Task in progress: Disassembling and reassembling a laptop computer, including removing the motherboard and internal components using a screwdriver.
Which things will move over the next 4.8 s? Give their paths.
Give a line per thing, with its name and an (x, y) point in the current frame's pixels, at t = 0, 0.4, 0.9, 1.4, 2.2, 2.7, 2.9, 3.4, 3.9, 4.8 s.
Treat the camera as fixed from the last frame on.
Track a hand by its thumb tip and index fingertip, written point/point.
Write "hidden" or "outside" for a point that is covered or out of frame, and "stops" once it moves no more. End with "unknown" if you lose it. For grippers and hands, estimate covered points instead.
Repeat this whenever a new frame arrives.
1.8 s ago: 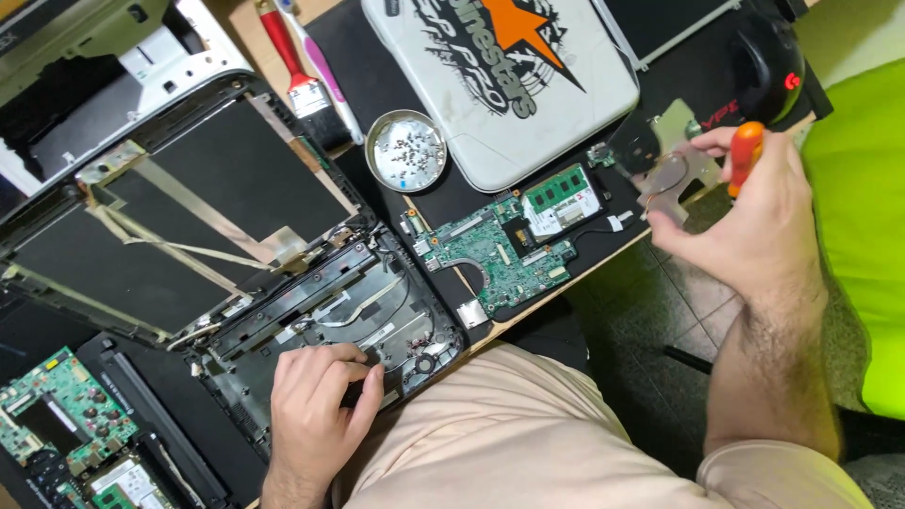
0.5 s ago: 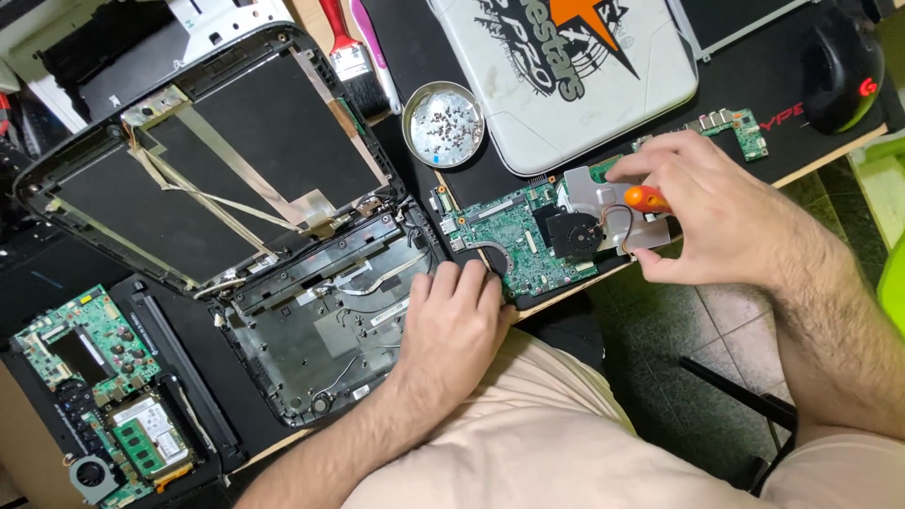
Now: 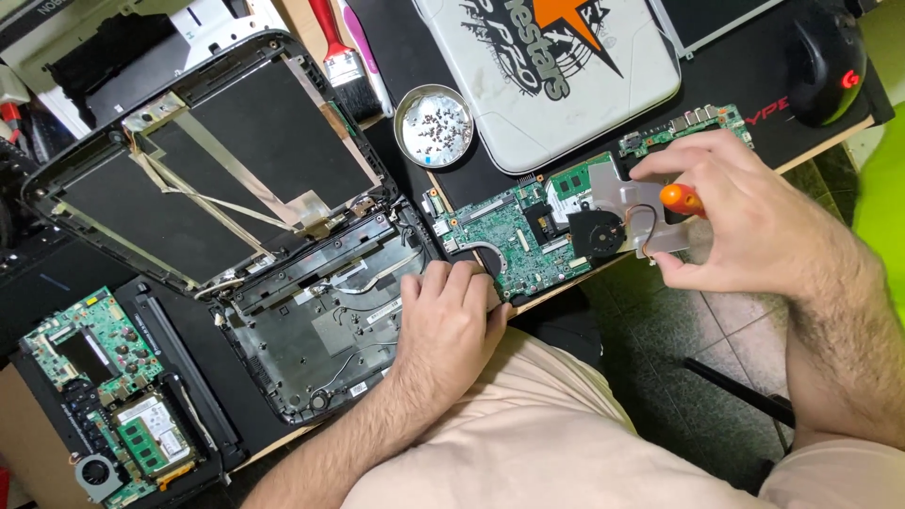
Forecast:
cooling fan with metal heatsink plate: (626, 221) (643, 220) (632, 199) (580, 210) (578, 195) stops
green motherboard with curved cutout: (505, 238) (510, 235) (502, 284) (482, 282) (697, 185) (719, 162) (716, 158) (700, 150) (695, 156) (695, 156)
orange-handled screwdriver: (679, 199) (705, 197) (685, 170) (609, 196) (840, 241) (835, 240) (826, 239) (788, 230) (771, 286) (397, 376)
left hand: (506, 304)/(483, 292) (508, 307)/(496, 277) (483, 356)/(477, 318) (464, 353)/(453, 315) (629, 217)/(656, 192) (664, 203)/(682, 182) (659, 243)/(681, 191) (647, 259)/(672, 192) (636, 303)/(663, 247) (362, 403)/(363, 392)
right hand: (657, 252)/(648, 173) (672, 257)/(666, 171) (665, 244)/(645, 153) (617, 243)/(593, 174) (749, 242)/(798, 258) (753, 229)/(796, 247) (746, 228)/(788, 247) (710, 224)/(751, 240) (751, 275)/(730, 293) (375, 402)/(375, 379)

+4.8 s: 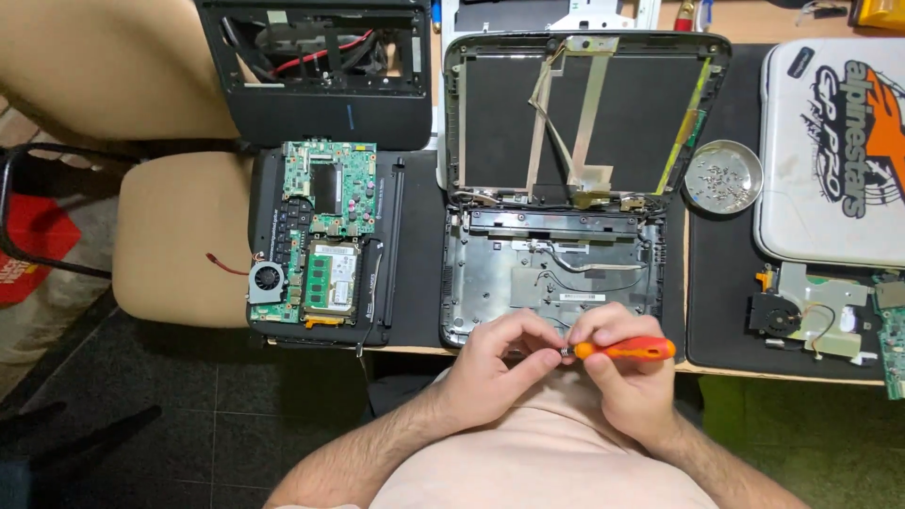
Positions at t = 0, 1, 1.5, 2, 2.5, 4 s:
orange-handled screwdriver: (619, 349) (623, 348) (629, 356) (621, 368) (683, 348) (690, 282)
dark gray laptop shell with star sticker: (566, 198) (566, 198) (566, 198) (566, 198) (566, 198) (579, 226)
left hand: (558, 354)/(560, 346) (556, 327)/(556, 319) (557, 344)/(560, 342) (554, 354)/(555, 350) (549, 349)/(543, 326) (445, 192)/(426, 119)
right hand: (596, 357)/(600, 340) (604, 357)/(629, 346) (607, 369)/(632, 361) (586, 375)/(615, 374) (653, 338)/(675, 353) (721, 200)/(776, 125)

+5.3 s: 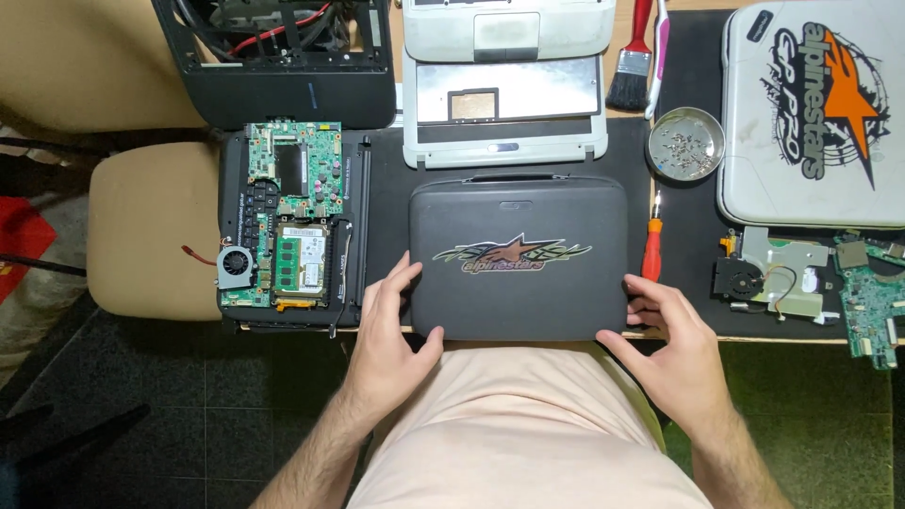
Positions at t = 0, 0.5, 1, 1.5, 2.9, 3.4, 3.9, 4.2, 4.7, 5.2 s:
dark gray laptop shell with star sticker: (518, 259) (524, 156) (524, 64) (517, 61) (510, 38) stops
left hand: (433, 334)/(418, 268) (431, 242)/(412, 164) (445, 164)/(441, 99) (472, 166)/(456, 108) (485, 161)/(484, 142) (503, 174)/(505, 167) (546, 234)/(613, 257) (604, 292)/(622, 318) (588, 313)/(628, 234) (594, 367)/(550, 363)
right hand: (602, 337)/(626, 281) (608, 243)/(642, 189) (611, 147)/(630, 97) (600, 145)/(614, 96) (549, 186)/(553, 143) (537, 185)/(551, 189) (543, 323)/(533, 363) (562, 312)/(573, 352) (626, 294)/(630, 246) (602, 290)/(535, 320)

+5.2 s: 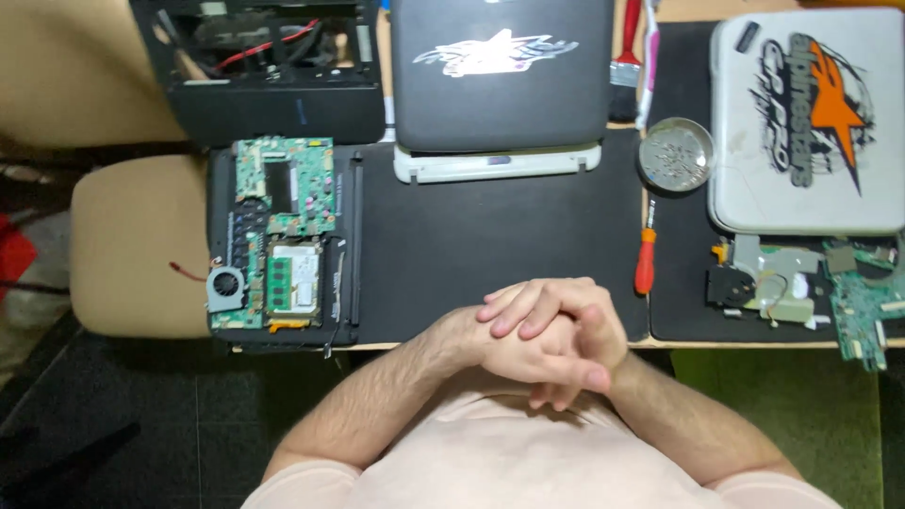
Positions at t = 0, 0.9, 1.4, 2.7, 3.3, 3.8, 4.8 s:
orange-handled screwdriver: (646, 256) (638, 236) (587, 214) (675, 139) stops
round metal dish of screws: (676, 156) (676, 156) (676, 156) (670, 126) (664, 140) (664, 140) (677, 132)
red-handled paintbrush: (626, 57) (626, 57) (626, 57) (626, 57) (631, 43) (651, 21) (518, 220)
pink and white toothbrush: (651, 57) (651, 57) (651, 57) (651, 57) (647, 33) (669, 3) (532, 212)
left hand: (588, 381)/(545, 377) (604, 291)/(614, 262) (576, 269)/(581, 227) (570, 272)/(576, 240) (581, 268)/(582, 239) (581, 267)/(578, 235) (534, 252)/(536, 230)
right hand: (596, 314)/(529, 339) (621, 256)/(632, 238) (592, 241)/(589, 217) (653, 162)/(668, 143) (611, 49)/(673, 10) (639, 20)/(665, 12) (661, 174)/(659, 164)

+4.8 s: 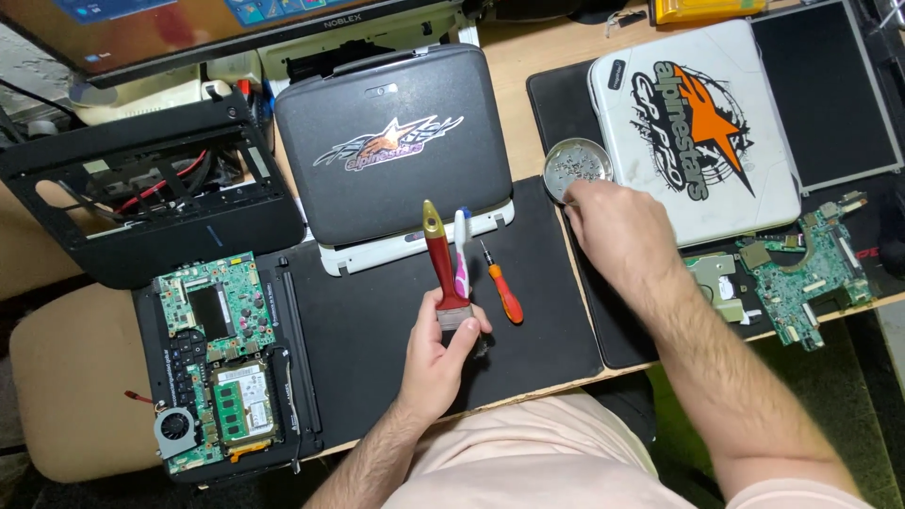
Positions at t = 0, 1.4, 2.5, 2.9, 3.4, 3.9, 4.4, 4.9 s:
round metal dish of screws: (577, 170) (559, 122) stops
red-handled paintbrush: (450, 290) (473, 287) (559, 229) (569, 248) (573, 221) (566, 223) (569, 222) (579, 263)
pink and white toothbrush: (462, 276) (502, 277) (619, 252) (622, 245) (621, 235) (591, 231) (588, 228) (605, 272)
left hand: (472, 319)/(469, 294) (492, 321)/(494, 293) (526, 233)/(530, 202) (555, 233)/(562, 194) (580, 275)/(583, 253) (588, 314)/(583, 261) (594, 312)/(584, 262) (560, 363)/(537, 363)
right hand: (574, 210)/(570, 199) (518, 287)/(515, 270) (612, 248)/(604, 232) (612, 249)/(624, 225) (611, 243)/(623, 223) (586, 238)/(591, 220) (590, 233)/(594, 221) (558, 296)/(582, 322)

